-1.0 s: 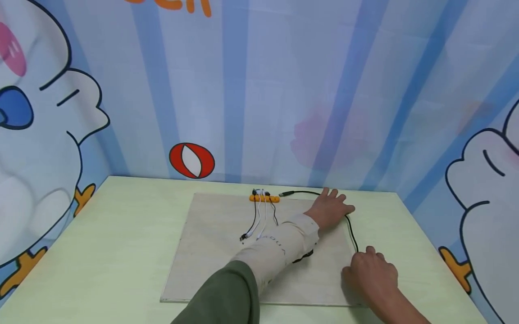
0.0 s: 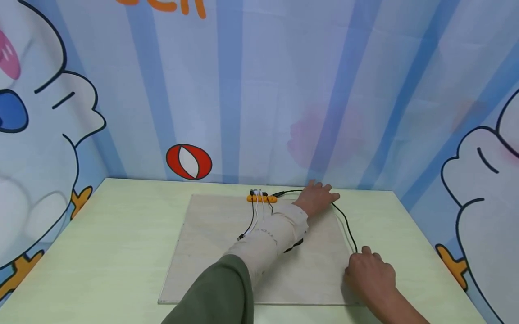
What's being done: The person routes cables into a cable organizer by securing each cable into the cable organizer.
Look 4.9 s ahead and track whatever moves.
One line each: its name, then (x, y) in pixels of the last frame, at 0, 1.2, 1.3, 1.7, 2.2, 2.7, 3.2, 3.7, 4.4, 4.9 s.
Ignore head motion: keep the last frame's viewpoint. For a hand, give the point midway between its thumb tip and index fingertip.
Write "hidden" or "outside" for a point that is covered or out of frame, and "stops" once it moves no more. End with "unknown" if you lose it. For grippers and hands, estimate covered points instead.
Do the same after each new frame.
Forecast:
long black USB cable: (342, 214) (340, 204) (336, 204) (320, 204) (304, 206) (289, 211) (283, 213) (279, 214) stops
left hand: (325, 197) (318, 183) (315, 184) (299, 185) (287, 187) (277, 189) (272, 191) stops
right hand: (347, 264) (339, 258) (338, 258) (327, 254) (316, 253) (307, 253) (297, 252) (286, 254) (279, 254) (279, 257)

